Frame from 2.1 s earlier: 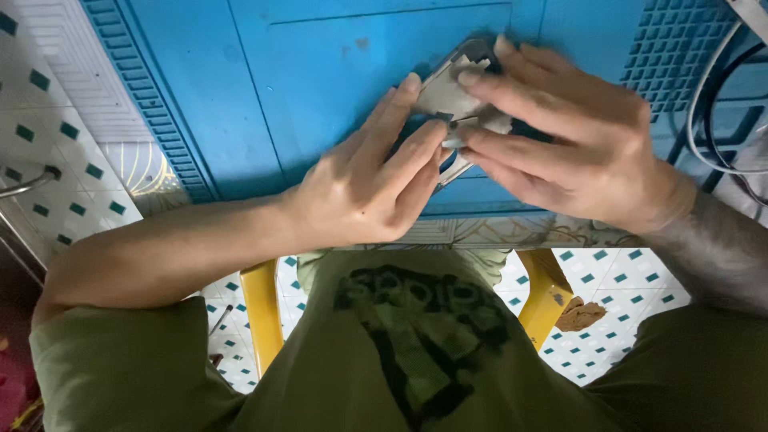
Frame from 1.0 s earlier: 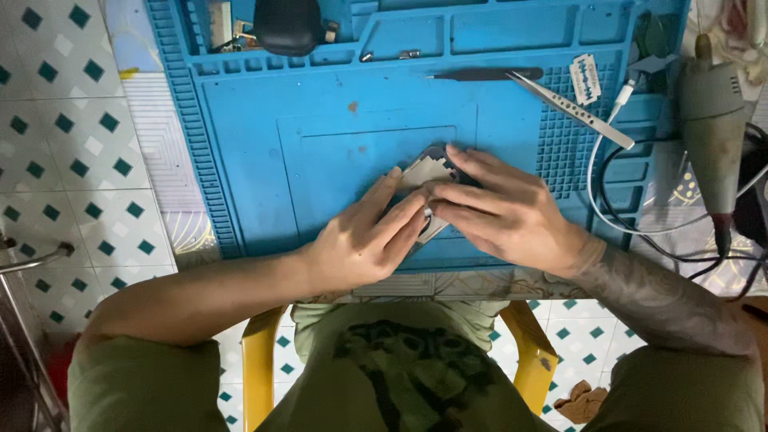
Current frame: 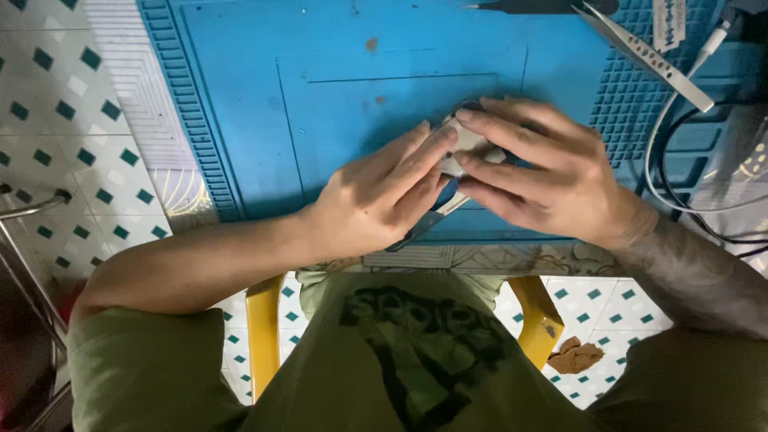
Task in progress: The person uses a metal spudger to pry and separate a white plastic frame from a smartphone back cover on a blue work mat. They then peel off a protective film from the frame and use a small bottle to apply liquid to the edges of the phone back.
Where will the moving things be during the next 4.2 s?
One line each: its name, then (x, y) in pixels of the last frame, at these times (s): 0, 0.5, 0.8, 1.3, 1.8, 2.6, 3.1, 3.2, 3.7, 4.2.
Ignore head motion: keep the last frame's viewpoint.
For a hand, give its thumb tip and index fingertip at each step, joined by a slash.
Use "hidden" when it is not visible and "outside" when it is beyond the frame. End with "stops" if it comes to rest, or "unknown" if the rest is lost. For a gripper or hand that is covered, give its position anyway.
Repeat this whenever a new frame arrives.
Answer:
left hand: (441, 174)/(437, 166) (451, 186)/(430, 163) (450, 186)/(440, 164) (453, 187)/(438, 175) (453, 182)/(429, 186) (456, 182)/(436, 190) (457, 185)/(447, 179) (459, 180)/(443, 181) (455, 182)/(446, 184) (439, 181)/(443, 178)
right hand: (456, 188)/(465, 164) (457, 195)/(466, 173) (459, 191)/(466, 171) (467, 180)/(470, 172) (475, 163)/(467, 166) (477, 156)/(477, 174) (482, 169)/(473, 163) (481, 164)/(470, 158) (475, 172)/(471, 171) (461, 180)/(465, 181)

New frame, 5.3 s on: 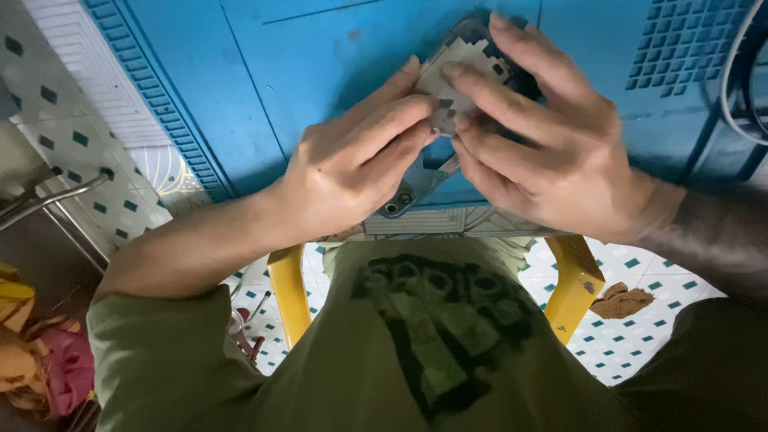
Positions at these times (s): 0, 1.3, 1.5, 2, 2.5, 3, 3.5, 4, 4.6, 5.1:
blue smartphone back housing: (437, 120) (446, 123) (441, 125) (437, 123) (437, 122) (436, 125) (437, 128) (436, 128) (436, 124) (462, 116)
left hand: (423, 134)/(428, 118) (426, 123)/(418, 119) (412, 114)/(417, 104) (416, 99)/(415, 97) (429, 96)/(417, 105) (439, 107)/(406, 102) (420, 88)/(393, 113) (440, 128)/(418, 109) (432, 110)/(421, 101) (435, 102)/(442, 84)
right hand: (451, 141)/(459, 126) (480, 179)/(502, 119) (469, 173)/(490, 120) (473, 143)/(479, 115) (460, 153)/(466, 109) (455, 146)/(467, 98) (432, 152)/(442, 91) (423, 145)/(429, 87) (433, 116)/(437, 92) (464, 105)/(453, 82)

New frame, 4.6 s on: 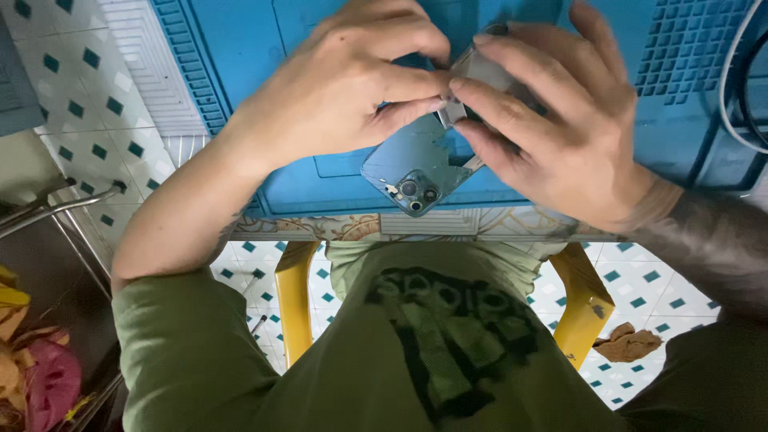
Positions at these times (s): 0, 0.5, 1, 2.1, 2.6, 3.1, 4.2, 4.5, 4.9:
blue smartphone back housing: (454, 122) (477, 117) (531, 114) (530, 119) (527, 118) (536, 122) (549, 129) stops
small metal prying blade: (451, 112) (464, 103) (508, 102) (510, 126) (499, 83) hidden hidden hidden (507, 126)
left hand: (455, 100)/(444, 94) (457, 95)/(463, 79) (499, 96)/(507, 67) (490, 143)/(504, 104) (475, 70)/(483, 53) (477, 81)/(484, 68) (469, 89)/(479, 76) (479, 87)/(488, 73) (487, 122)/(497, 111)
right hand: (454, 107)/(459, 84) (481, 103)/(474, 77) (541, 118)/(528, 62) (510, 193)/(521, 84) (498, 144)/(520, 134) (508, 145)/(524, 146) outside outside (761, 86)/outside

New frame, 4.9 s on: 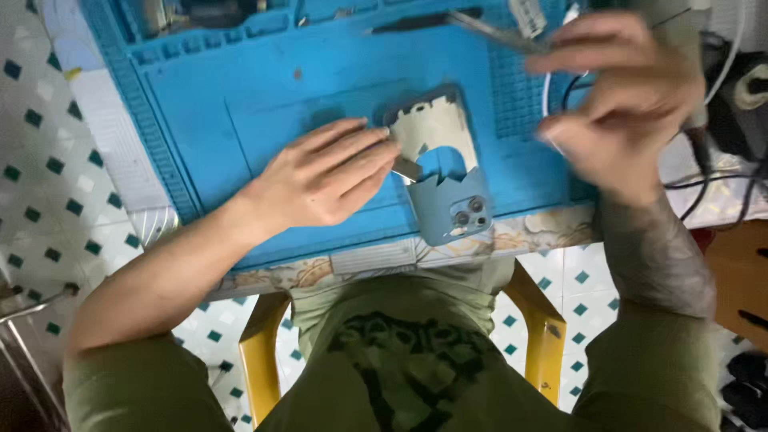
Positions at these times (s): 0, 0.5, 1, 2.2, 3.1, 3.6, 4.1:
blue smartphone back housing: (439, 164) (440, 163) (443, 161) (445, 167) (438, 140) (428, 133) (429, 133)
small metal prying blade: (407, 168) (413, 171) (419, 164) (411, 168) (400, 156) (407, 149) (408, 151)
left hand: (392, 167)/(396, 159) (406, 157)/(399, 158) (406, 149)/(410, 143) (402, 144)/(403, 142) (396, 174)/(380, 157) (396, 164)/(390, 151) (396, 166)/(389, 156)
right hand: (539, 120)/(568, 124) (413, 199)/(428, 177) (415, 176)/(426, 158) (404, 192)/(416, 167) (423, 164)/(416, 140) (417, 160)/(416, 151) (416, 159)/(420, 152)

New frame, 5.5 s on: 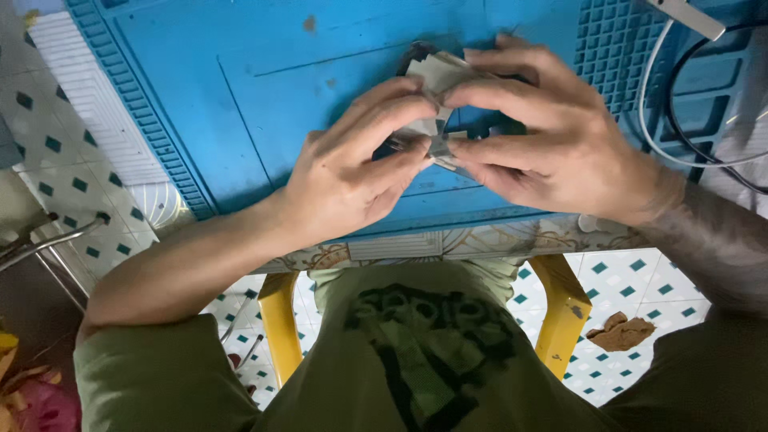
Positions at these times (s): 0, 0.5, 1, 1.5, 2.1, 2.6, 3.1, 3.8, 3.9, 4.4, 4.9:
blue smartphone back housing: (470, 122) (470, 119) (471, 115) (468, 116) (471, 119) (472, 118) (474, 119) (486, 144) (483, 145) (488, 153) (496, 140)
small metal prying blade: (445, 144) (441, 145) (437, 146) (435, 143) (447, 141) (442, 143) (444, 144) (450, 170) (449, 171) (462, 180) (463, 169)
left hand: (429, 150)/(421, 153) (423, 145)/(416, 147) (420, 147)/(416, 141) (417, 146)/(416, 139) (437, 157)/(418, 150) (425, 140)/(417, 135) (426, 148)/(421, 133) (433, 188)/(426, 161) (435, 194)/(428, 170) (447, 193)/(440, 167) (448, 161)/(442, 148)
right hand: (453, 161)/(461, 153) (450, 160)/(453, 152) (445, 165)/(452, 151) (446, 162)/(451, 151) (456, 158)/(466, 143) (448, 169)/(484, 141) (444, 165)/(479, 137) (450, 189)/(476, 157) (458, 191)/(477, 161) (453, 196)/(478, 170) (453, 184)/(479, 150)

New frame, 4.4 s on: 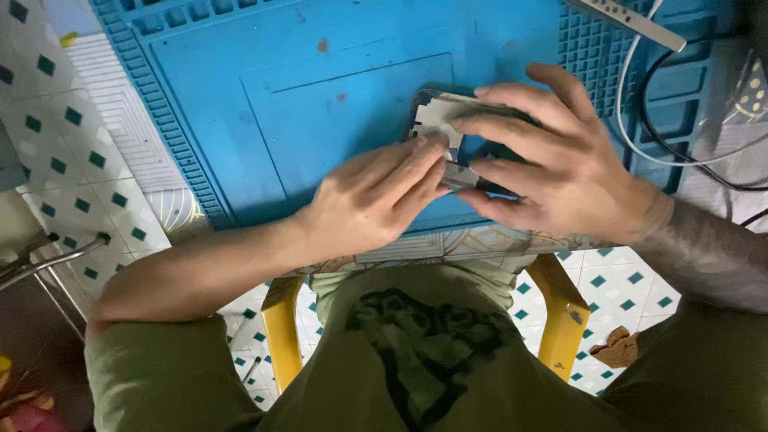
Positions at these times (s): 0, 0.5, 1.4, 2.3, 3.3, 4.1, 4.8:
blue smartphone back housing: (482, 150) (489, 138) (468, 159) stops
small metal prying blade: (460, 175) (460, 166) (438, 193) (436, 190) (431, 189) (436, 187) (432, 194)
left hand: (446, 188)/(439, 164) (446, 158)/(440, 146) (437, 195)/(420, 174) (428, 197)/(422, 192) (423, 195)/(424, 186) (424, 192)/(423, 184) (414, 198)/(429, 188)
right hand: (451, 191)/(473, 166) (451, 179)/(474, 148) (451, 209)/(450, 188) (444, 191)/(452, 193) (440, 197)/(453, 197) (445, 191)/(454, 190) (444, 211)/(442, 201)

